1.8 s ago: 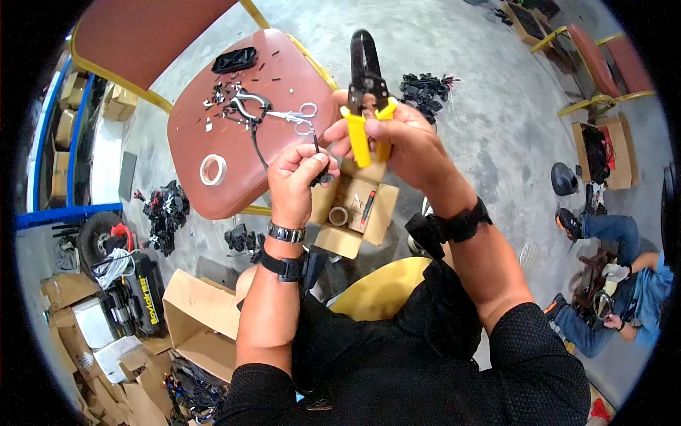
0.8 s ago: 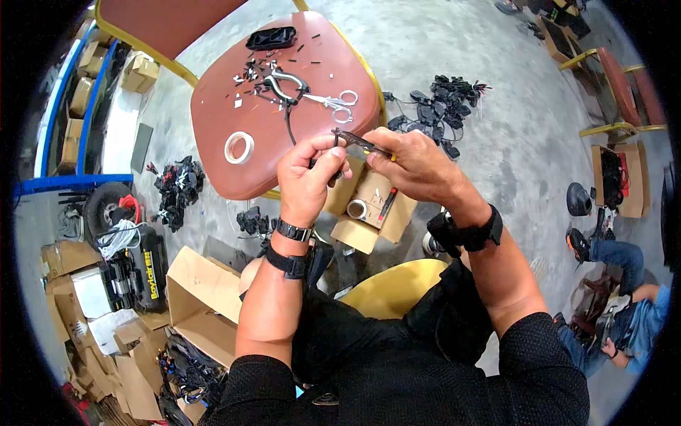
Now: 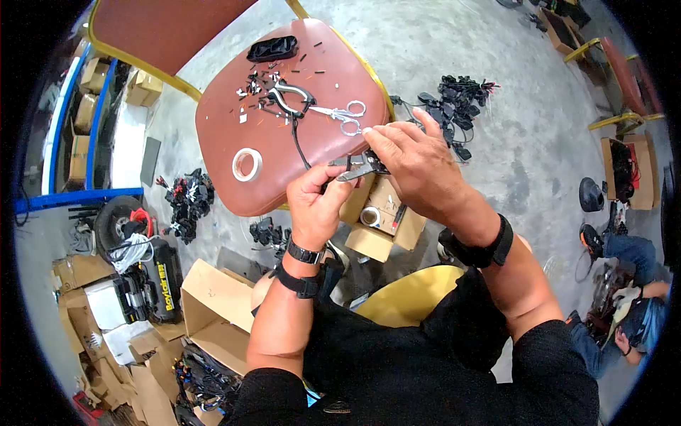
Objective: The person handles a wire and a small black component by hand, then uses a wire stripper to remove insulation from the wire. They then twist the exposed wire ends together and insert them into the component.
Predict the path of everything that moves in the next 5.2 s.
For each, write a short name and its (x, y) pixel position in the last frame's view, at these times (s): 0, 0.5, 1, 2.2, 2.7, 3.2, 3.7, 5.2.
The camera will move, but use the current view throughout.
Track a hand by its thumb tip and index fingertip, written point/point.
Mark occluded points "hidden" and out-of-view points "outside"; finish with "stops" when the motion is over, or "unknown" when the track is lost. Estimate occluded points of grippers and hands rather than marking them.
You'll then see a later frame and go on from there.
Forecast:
yellow-handled wire stripper: (371, 163) (374, 162) (372, 163) (369, 165) (366, 165) (370, 163) (367, 163) (377, 185)
small black component with wire: hidden hidden hidden (355, 185) (350, 192) (351, 191) hidden (330, 196)
left hand: (347, 177)/(354, 171) (354, 175)/(360, 169) (358, 176)/(364, 171) (345, 171)/(353, 172) (341, 169)/(357, 171) (350, 168)/(358, 172) (341, 168)/(345, 170) (353, 198)/(352, 200)
right hand: (391, 159)/(373, 133) (393, 159)/(378, 133) (395, 159)/(376, 135) (385, 168)/(390, 164) (382, 168)/(385, 163) (388, 168)/(385, 159) (385, 174)/(389, 165) (367, 203)/(364, 185)

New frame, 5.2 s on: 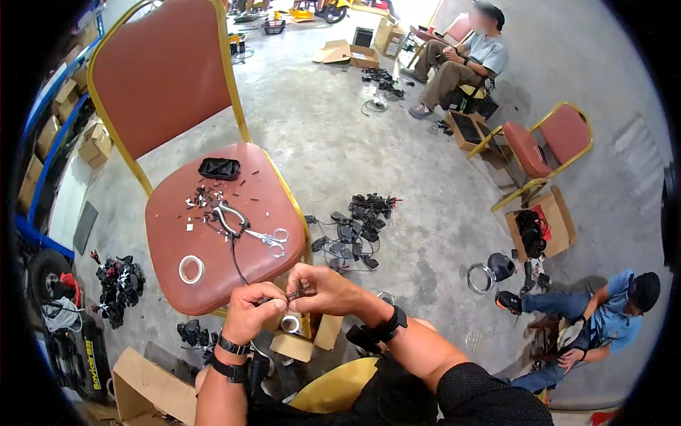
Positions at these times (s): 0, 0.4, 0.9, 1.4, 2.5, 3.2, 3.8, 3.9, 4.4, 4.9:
yellow-handled wire stripper: (299, 294) (301, 301) (321, 326) (330, 359) (316, 296) (295, 290) (293, 279) (290, 278) (292, 283) (281, 274)
small black component with wire: (266, 301) (274, 324) (285, 349) (296, 371) hidden (282, 314) (277, 305) (276, 304) (277, 309) (266, 303)
left hand: (283, 303)/(282, 305) (285, 304)/(283, 315) (309, 342)/(303, 351) (314, 374)/(295, 374) (284, 303)/(284, 316) (298, 314)/(298, 312) (297, 303)/(296, 301) (295, 302)/(295, 301) (295, 308)/(295, 309) (281, 300)/(280, 297)
right hand: (293, 307)/(290, 294) (292, 316)/(290, 303) (319, 345)/(312, 341) (327, 370)/(321, 369) (311, 263)/(308, 277) (311, 257)/(299, 256) (301, 256)/(299, 253) (302, 247)/(299, 247) (293, 233)/(289, 232) (281, 210)/(278, 205)

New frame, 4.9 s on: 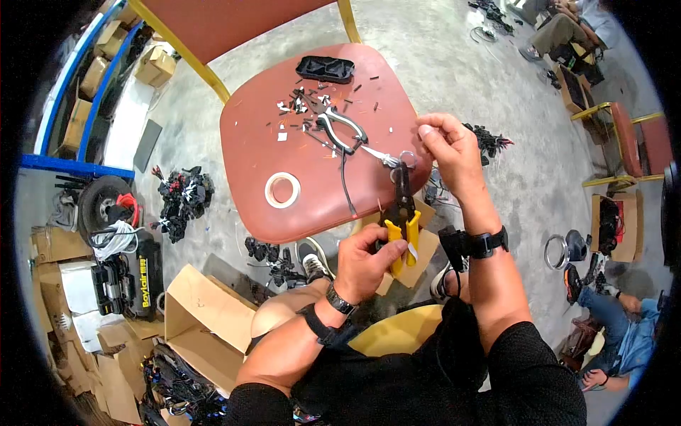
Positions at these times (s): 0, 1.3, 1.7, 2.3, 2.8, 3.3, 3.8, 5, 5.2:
yellow-handled wire stripper: (403, 210) (383, 160) (382, 155) (387, 154) stops
small black component with wire: (379, 244) (358, 223) (369, 222) (434, 238) (449, 238) (431, 238) (443, 242) (436, 235) (437, 232)
left hand: (400, 244)/(397, 239) (375, 216)/(352, 172) (388, 214)/(376, 181) (446, 239)/(446, 221) (444, 220)/(447, 212) (434, 218)/(434, 210) (434, 222)/(431, 216) stops
right hand: (420, 132)/(414, 123) (396, 146)/(396, 129) (401, 161)/(396, 146) (456, 213)/(447, 195) (454, 208)/(448, 194) (464, 191)/(458, 181) (448, 216)/(441, 205) (443, 220)/(446, 215) (448, 215)/(450, 211)

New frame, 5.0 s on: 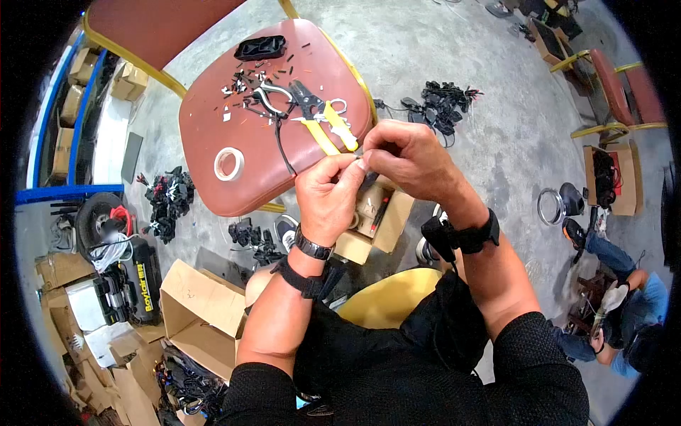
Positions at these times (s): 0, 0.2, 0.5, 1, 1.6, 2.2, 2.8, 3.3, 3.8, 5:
yellow-handled wire stripper: (314, 109) (314, 109) (314, 109) (314, 109) (312, 113) (345, 68) (363, 151) (376, 164) (375, 163) (374, 170)
small black component with wire: (368, 178) (368, 175) (369, 175) (318, 172) (331, 176) (310, 158) (332, 160) (356, 174) (347, 178) hidden
left hand: (361, 164)/(362, 161) (361, 162)/(360, 158) (364, 165)/(363, 159) (308, 150)/(310, 152) (321, 158)/(324, 157) (302, 141)/(311, 142) (324, 149)/(329, 144) (349, 164)/(351, 159) (345, 163)/(347, 161) (344, 167)/(340, 162)
right hand: (369, 159)/(374, 155) (374, 153)/(378, 149) (372, 147)/(374, 146) (359, 125)/(358, 117) (317, 128)/(328, 113) (349, 74)/(342, 60) (369, 160)/(360, 159) (382, 186)/(375, 179) (385, 181)/(373, 162) (383, 186)/(371, 168)

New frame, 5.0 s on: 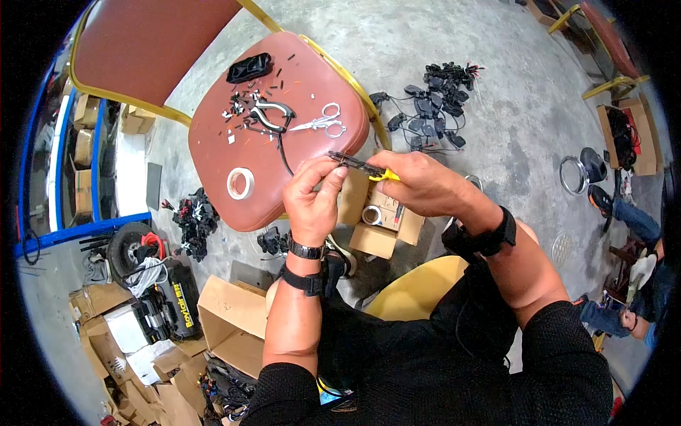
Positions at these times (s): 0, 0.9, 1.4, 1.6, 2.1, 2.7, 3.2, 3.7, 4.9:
yellow-handled wire stripper: (372, 169) (354, 167) (346, 171) (345, 173) (344, 173) (346, 175) (344, 177) (345, 180) (358, 172)
left hand: (342, 172)/(338, 167) (337, 177)/(338, 170) (331, 179)/(332, 175) (333, 181)/(332, 176) (335, 183)/(329, 175) (325, 182)/(322, 173) (334, 188)/(333, 179) (338, 194)/(339, 181) (345, 180)/(342, 175)
right hand: (382, 184)/(369, 168) (379, 169)/(357, 144) (376, 179)/(350, 148) (375, 181)/(348, 149) (374, 183)/(349, 149) (375, 179)/(350, 151) (372, 183)/(347, 154) (368, 188)/(344, 158) (376, 189)/(350, 161)

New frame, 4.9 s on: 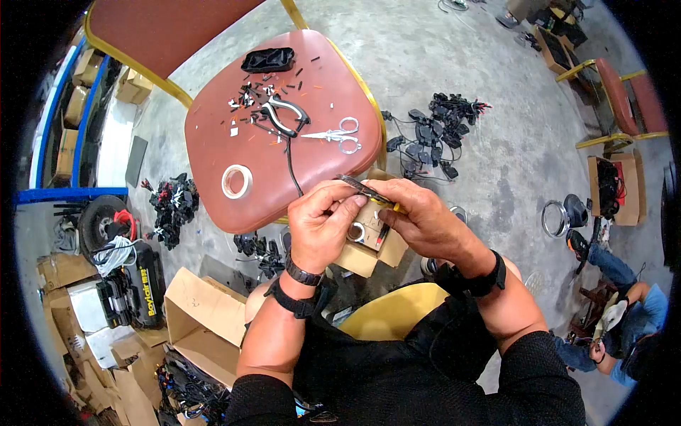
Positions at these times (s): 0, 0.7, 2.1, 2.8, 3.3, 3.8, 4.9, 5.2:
yellow-handled wire stripper: (378, 198) (368, 198) (368, 213) (374, 210) (378, 185) (383, 187) stops
left hand: (358, 202)/(356, 196) (354, 203)/(356, 190) (356, 221)/(354, 208) (361, 220)/(357, 206) (364, 190)/(363, 186) (370, 190)/(368, 189) (375, 192)/(363, 197) (379, 195)/(363, 205)
right hand: (387, 216)/(367, 184) (387, 205)/(368, 174) (386, 217)/(366, 188) (392, 211)/(372, 183) (389, 205)/(379, 176) (388, 202)/(387, 185) stops

